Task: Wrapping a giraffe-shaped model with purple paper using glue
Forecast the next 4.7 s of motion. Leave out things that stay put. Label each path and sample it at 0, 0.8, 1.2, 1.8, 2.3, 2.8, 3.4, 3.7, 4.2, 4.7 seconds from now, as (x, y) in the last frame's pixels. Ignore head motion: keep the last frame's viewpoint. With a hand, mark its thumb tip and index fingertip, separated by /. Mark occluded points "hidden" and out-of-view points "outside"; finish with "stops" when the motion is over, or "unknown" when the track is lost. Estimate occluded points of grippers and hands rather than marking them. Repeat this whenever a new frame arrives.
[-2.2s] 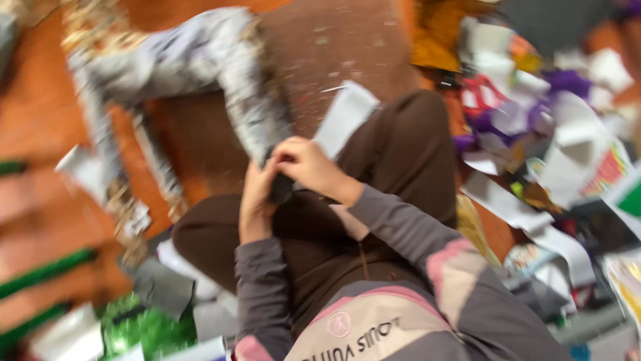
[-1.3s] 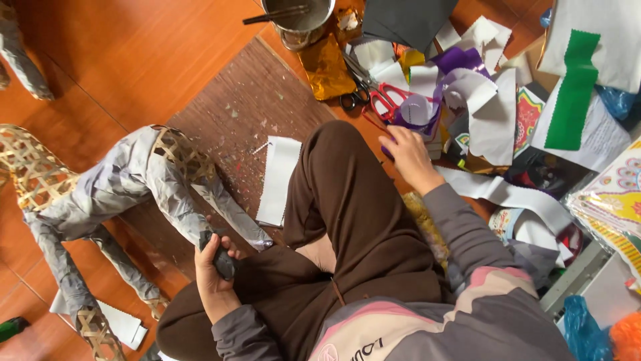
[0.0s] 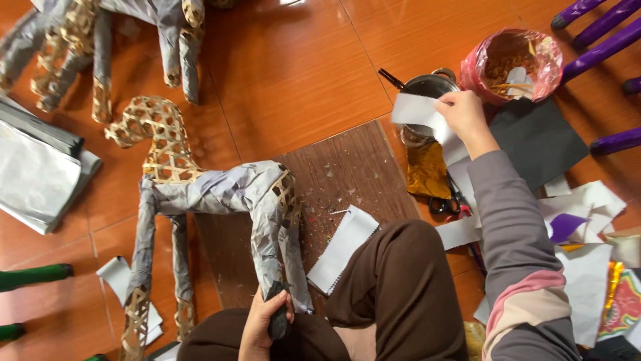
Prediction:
paper-covered bamboo giraffe model: (222, 191) (220, 191) (219, 190) (222, 190) (222, 190) (221, 193) (221, 194) (218, 198) (213, 201) (209, 207)
purple paper strip with white back: (426, 112) (407, 156) (427, 139) (398, 119) (402, 126) (404, 153) (394, 129) (390, 158) (356, 263) (341, 272)
left hand: (288, 293)/(280, 291) (289, 290)/(281, 290) (289, 290)/(281, 289) (289, 292)/(281, 288) (291, 293)/(282, 291) (290, 293)/(283, 292) (293, 292)/(285, 289) (292, 285)/(286, 285) (272, 277)/(285, 271) (257, 303)/(267, 292)
right hand: (438, 104)/(436, 105) (396, 129)/(406, 120) (412, 130)/(411, 128) (407, 116)/(400, 114) (410, 133)/(408, 127) (410, 121)/(401, 115) (405, 147)/(397, 141) (395, 149)/(391, 135) (279, 321)/(265, 313) (279, 333)/(263, 317)

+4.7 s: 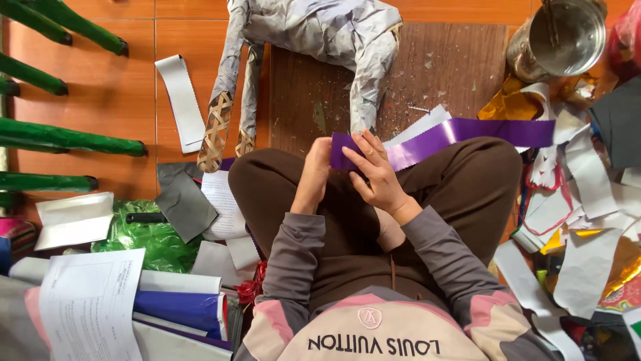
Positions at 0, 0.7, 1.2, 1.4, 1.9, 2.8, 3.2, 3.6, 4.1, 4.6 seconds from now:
paper-covered bamboo giraffe model: (316, 25) (320, 25) (320, 25) (320, 25) (325, 25) (326, 28) (326, 33) (324, 46) (317, 38) (324, 37)
purple paper strip with white back: (436, 140) (433, 142) (439, 135) (445, 133) (444, 134) (446, 139) (319, 144) (417, 133) (395, 138) (395, 137)
left hand: (333, 140)/(338, 139) (344, 153)/(343, 152) (339, 152)/(336, 153) (347, 150)/(338, 145) (377, 156)/(352, 135) (366, 152)/(361, 137) (308, 137)/(274, 122) (442, 173)/(466, 133) (360, 154)/(355, 151) (364, 158)/(357, 156)
right hand: (349, 172)/(342, 150) (382, 157)/(379, 175) (383, 160)/(386, 166) (384, 159)/(385, 163) (383, 154)/(384, 163) (343, 145)/(346, 150) (343, 139)/(348, 131) (370, 152)/(377, 155) (418, 118)/(404, 122) (530, 127)/(573, 126)

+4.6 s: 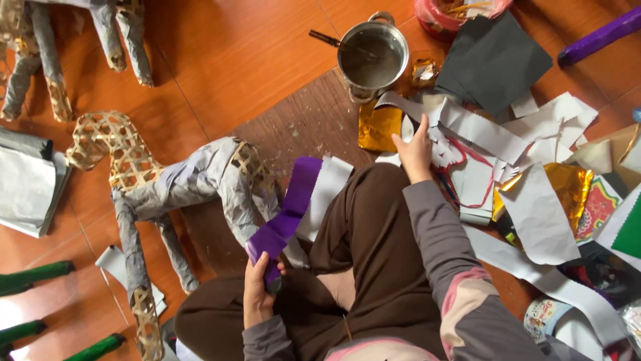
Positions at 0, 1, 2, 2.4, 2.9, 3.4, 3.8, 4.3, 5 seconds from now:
paper-covered bamboo giraffe model: (185, 180) (180, 185) (187, 184) (172, 196) (173, 195) (177, 193) (169, 199) (179, 186) (171, 194)
purple paper strip with white back: (287, 216) (288, 214) (290, 212) (272, 204) (197, 271) (280, 197) (286, 209) (285, 212) (170, 252)
curled purple and white paper strip: (466, 122) (483, 134) stops
left hand: (267, 252)/(267, 249) (266, 252)/(266, 251) (273, 247)/(263, 242) (269, 252)/(240, 238) (181, 273)/(138, 289) (241, 242)/(206, 230) (256, 242)/(236, 230) (246, 244)/(233, 237) (165, 253)/(110, 269)
right hand: (394, 135)/(425, 114) (385, 144)/(398, 163) (357, 246)/(351, 236) (233, 246)/(264, 245) (225, 237)/(232, 241) (270, 223)/(273, 224) (328, 171)/(334, 178) (239, 235)/(259, 223) (216, 245)/(229, 230)

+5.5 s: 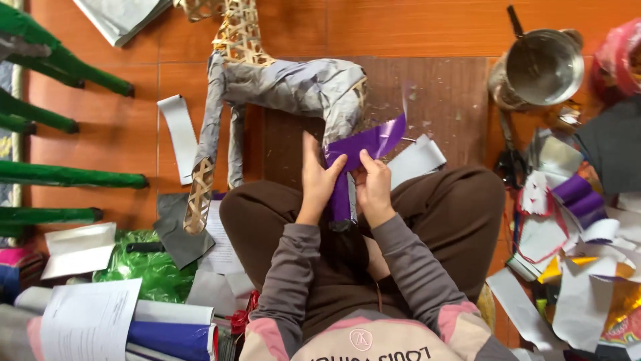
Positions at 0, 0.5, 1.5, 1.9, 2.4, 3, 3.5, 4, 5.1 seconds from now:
paper-covered bamboo giraffe model: (290, 86) (291, 86) (295, 88) (297, 84) (310, 80) (304, 85) (297, 89) (290, 89) (305, 70)
purple paper strip with white back: (363, 145) (365, 144) (342, 169) (339, 164) (354, 152) (344, 152) (340, 152) (339, 152) (353, 156)
left hand: (342, 156)/(313, 127) (352, 160)/(347, 162) (355, 174)/(325, 141) (353, 157)/(316, 129) (342, 133)/(342, 104) (348, 167)/(331, 149) (345, 167)/(327, 147) (345, 167)/(325, 147) (339, 131)/(348, 113)
right hand: (363, 152)/(361, 159) (382, 168)/(382, 162) (331, 130)/(336, 146) (346, 121)/(329, 133) (381, 132)/(367, 133) (367, 128)/(363, 132) (363, 124)/(361, 127) (366, 121)/(373, 115) (533, 0)/(542, 4)

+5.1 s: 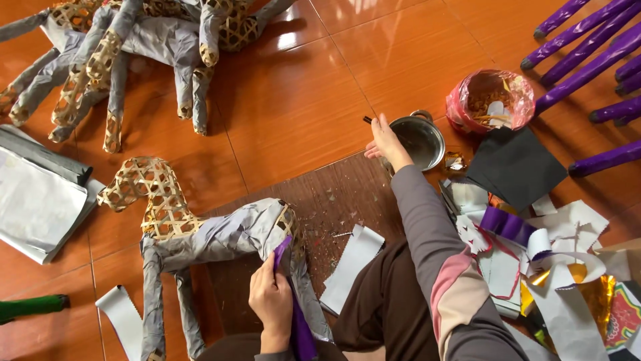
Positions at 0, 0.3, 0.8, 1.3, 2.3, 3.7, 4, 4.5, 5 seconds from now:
paper-covered bamboo giraffe model: (218, 237) (217, 236) (220, 240) (222, 239) (218, 243) (206, 254) (202, 257) (199, 253) (207, 249)
purple paper strip with white back: (292, 291) (295, 295) (296, 306) (295, 302) (295, 308) (280, 308) (278, 309) (280, 302) (284, 296)
thin glue stick: (371, 121) (410, 181) (447, 169) (447, 169) (447, 169) (377, 198) (380, 197) (317, 226) (250, 296)
thin glue stick: (369, 119) (413, 184) (445, 166) stops
left hand: (271, 272)/(272, 254) (271, 269)/(271, 253) (274, 267)/(273, 256) (273, 266)/(272, 255) (273, 270)/(272, 257) (251, 273)/(243, 255) (246, 278)/(244, 258) (250, 279)/(232, 254) (258, 277)/(240, 255)
right hand: (371, 118)/(382, 113) (374, 156)/(393, 174) (408, 187)/(415, 200) (399, 172)/(401, 175) (428, 194)/(428, 195) (387, 209)/(376, 211) (391, 214)/(380, 213) (349, 244)/(342, 240) (298, 287)/(289, 284)

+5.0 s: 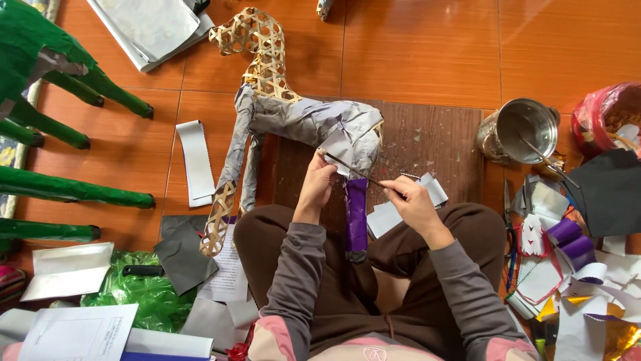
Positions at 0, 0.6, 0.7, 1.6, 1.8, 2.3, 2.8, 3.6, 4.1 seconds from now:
paper-covered bamboo giraffe model: (309, 120) (310, 119) (311, 119) (323, 117) (323, 117) (316, 116) stops
purple paper strip with white back: (355, 196) (357, 193) (356, 194) (363, 195) (362, 206) (359, 190) (362, 181) stops
thin glue stick: (356, 170) (369, 152) (373, 144) (533, 160) stops
left hand: (339, 168)/(334, 142) (339, 166)/(332, 141) (338, 165)/(331, 142) (316, 147)/(338, 131) (311, 148)/(337, 132) (317, 147)/(347, 130) (357, 171)/(335, 159) (367, 189)/(343, 171) (366, 187)/(345, 170)
right hand: (385, 190)/(379, 184) (399, 172)/(397, 165) (400, 168)/(399, 159) (430, 167)/(429, 158) (349, 168)/(373, 166) (379, 156)/(383, 152) (385, 143)/(385, 150) (379, 138)/(382, 149) (396, 130)/(406, 121)

